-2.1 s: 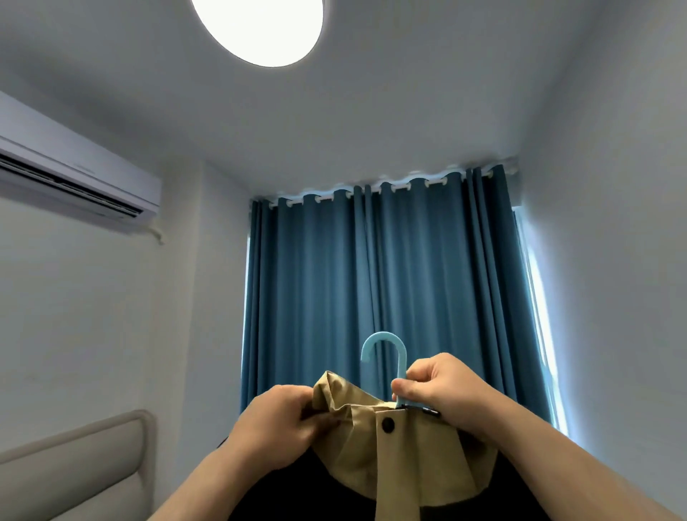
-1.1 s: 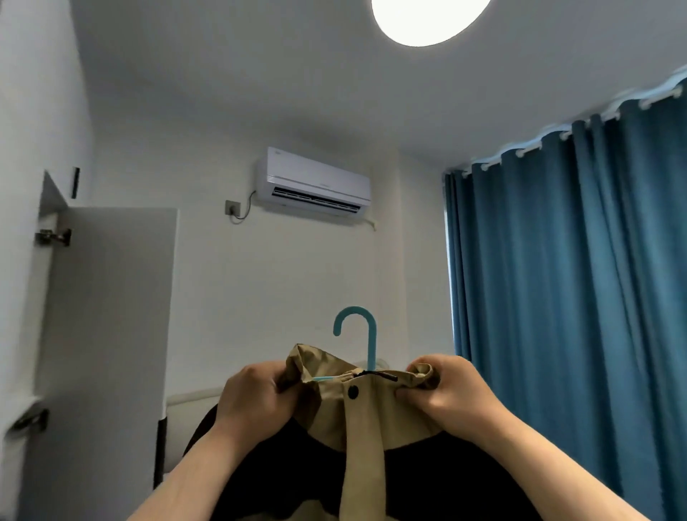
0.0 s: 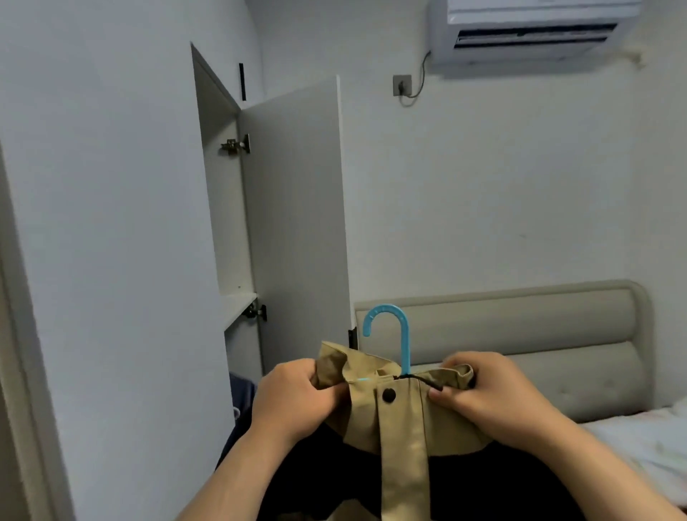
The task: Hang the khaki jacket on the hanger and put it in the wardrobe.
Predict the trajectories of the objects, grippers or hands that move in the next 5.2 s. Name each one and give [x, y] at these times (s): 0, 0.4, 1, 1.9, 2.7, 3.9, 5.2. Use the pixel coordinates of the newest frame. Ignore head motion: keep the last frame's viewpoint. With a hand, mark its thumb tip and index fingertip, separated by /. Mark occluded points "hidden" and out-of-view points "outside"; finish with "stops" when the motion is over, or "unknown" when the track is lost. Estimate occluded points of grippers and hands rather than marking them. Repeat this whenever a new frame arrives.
khaki and black jacket: [403, 460] [370, 441] [323, 422] [322, 403] [314, 392] [300, 419] [254, 385]
blue plastic hanger: [406, 360] [371, 365] [323, 343] [316, 359] [312, 357] [297, 386] [249, 353]
left hand: [354, 376]/[323, 398] [329, 375]/[317, 390] [289, 356]/[284, 366] [288, 377]/[287, 377] [287, 375]/[282, 384] [260, 400]/[259, 396] [208, 370]/[183, 381]
right hand: [429, 391]/[438, 394] [390, 386]/[390, 395] [338, 358]/[336, 363] [326, 367]/[329, 372] [323, 372]/[323, 368] [314, 388]/[320, 395] [263, 357]/[260, 360]

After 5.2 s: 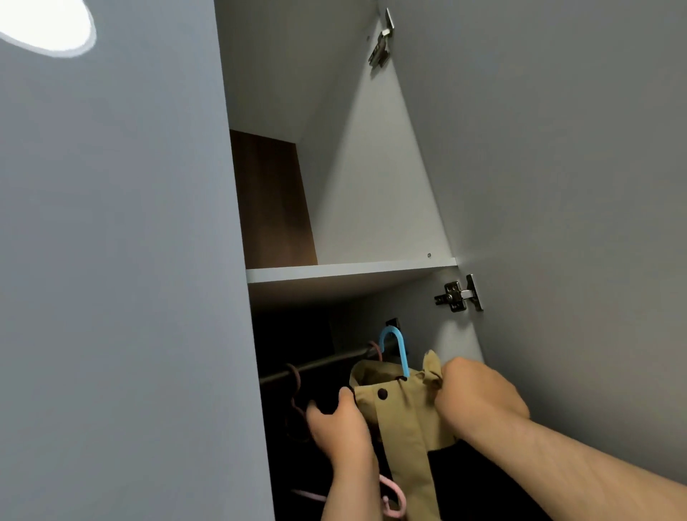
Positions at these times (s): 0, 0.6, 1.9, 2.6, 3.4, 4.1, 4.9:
khaki and black jacket: [416, 451] [410, 416] [400, 440] [413, 432] outside stops
blue plastic hanger: [405, 363] [377, 343] [384, 368] [390, 366] stops
left hand: [343, 390]/[311, 399] [319, 352]/[325, 359] [324, 355]/[329, 363] [354, 368]/[342, 373] [422, 451]/[397, 404] outside outside/[498, 498]
right hand: [455, 386]/[445, 393] [413, 360]/[413, 366] [427, 400]/[424, 406] [408, 380]/[411, 363] [477, 454]/[471, 422] outside outside/[559, 516]

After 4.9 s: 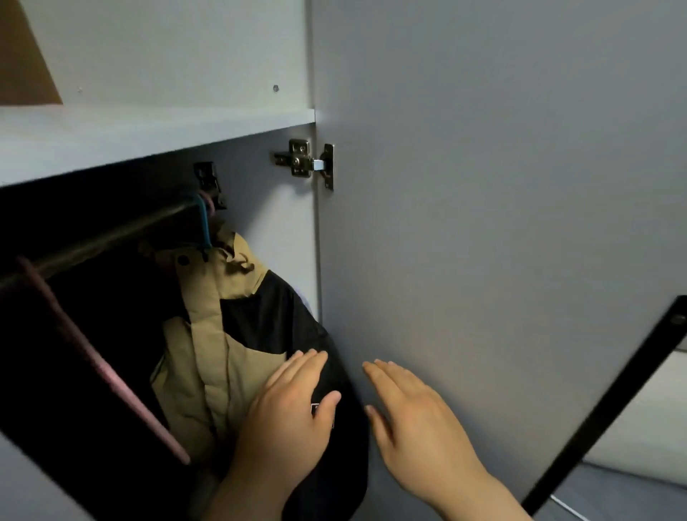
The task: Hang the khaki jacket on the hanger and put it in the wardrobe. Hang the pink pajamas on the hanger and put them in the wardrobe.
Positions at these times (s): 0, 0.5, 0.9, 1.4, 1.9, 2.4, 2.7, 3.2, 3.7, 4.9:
left hand: [333, 393]/[324, 361] outside unknown
right hand: [373, 411]/[365, 368] outside unknown

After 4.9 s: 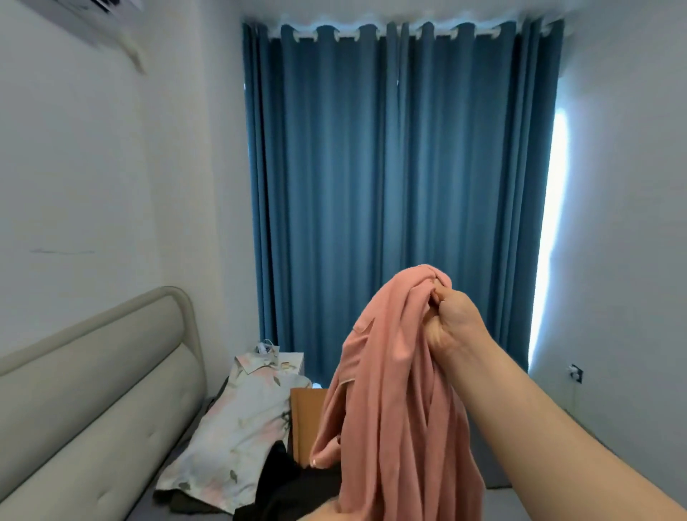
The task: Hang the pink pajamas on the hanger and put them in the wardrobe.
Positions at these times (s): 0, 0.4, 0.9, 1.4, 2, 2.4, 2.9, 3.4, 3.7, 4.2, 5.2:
pink pajama top: [397, 403] [379, 407] [349, 370] [351, 316] [374, 309] [345, 317] [328, 310] [312, 319] [294, 340] [304, 325] [260, 337]
left hand: [349, 421]/[357, 427] [346, 351]/[358, 346] [343, 273]/[328, 278] [289, 184]/[290, 197] [293, 203]/[309, 175] [263, 143]/[277, 140] [328, 191]/[325, 177] [238, 380]/[247, 371] [277, 268]/[299, 282] [248, 223]/[276, 235] [277, 254]/[285, 270]
right hand: [423, 287]/[421, 279] [456, 347]/[454, 345] [386, 332]/[375, 333] [383, 243]/[378, 268] [425, 204]/[429, 229] [425, 269]/[428, 276] [320, 251]/[320, 256] [315, 253]/[325, 269] [321, 290]/[324, 288] [385, 268]/[380, 276] [395, 252]/[397, 263]

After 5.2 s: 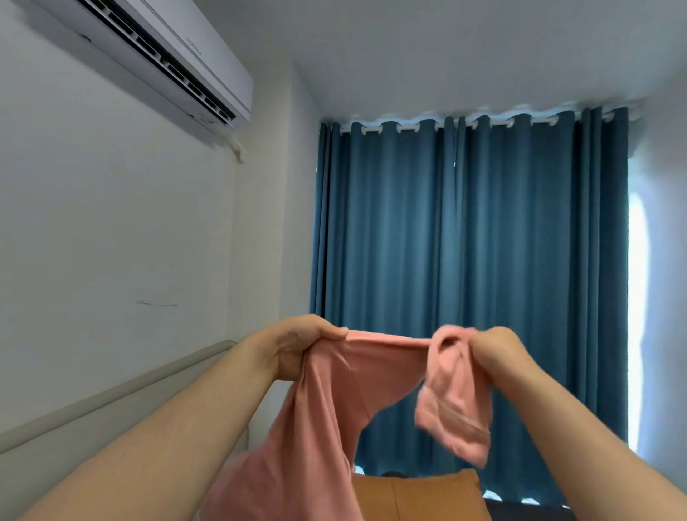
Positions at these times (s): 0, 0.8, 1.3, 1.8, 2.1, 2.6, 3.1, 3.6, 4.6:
pink pajama top: [333, 419] [383, 429] [340, 424] [382, 426] [351, 445] [333, 407] [356, 383] [332, 390] [288, 400]
left hand: [349, 334]/[355, 350] [329, 431]/[338, 424] [344, 354]/[344, 328] [279, 503]/[290, 510] [294, 368]/[315, 381] [274, 295]/[289, 302] [365, 373]/[365, 343] [319, 388]/[332, 385] [280, 357]/[287, 349]
right hand: [462, 340]/[464, 351] [427, 340]/[418, 344] [373, 354]/[360, 351] [418, 345]/[405, 332] [431, 400]/[411, 381] [417, 398]/[397, 361] [357, 366]/[361, 359] [349, 381]/[344, 371] [350, 362]/[340, 366]

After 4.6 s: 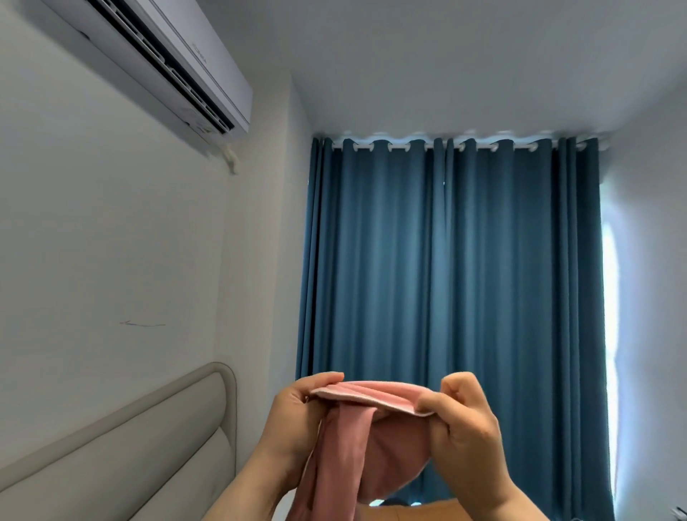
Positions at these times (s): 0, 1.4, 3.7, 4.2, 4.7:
pink pajama top: [360, 446] outside hidden hidden hidden
left hand: [337, 393]/[347, 384] [92, 436]/[120, 436] unknown
right hand: [430, 401]/[420, 406] [368, 430]/[356, 439] unknown

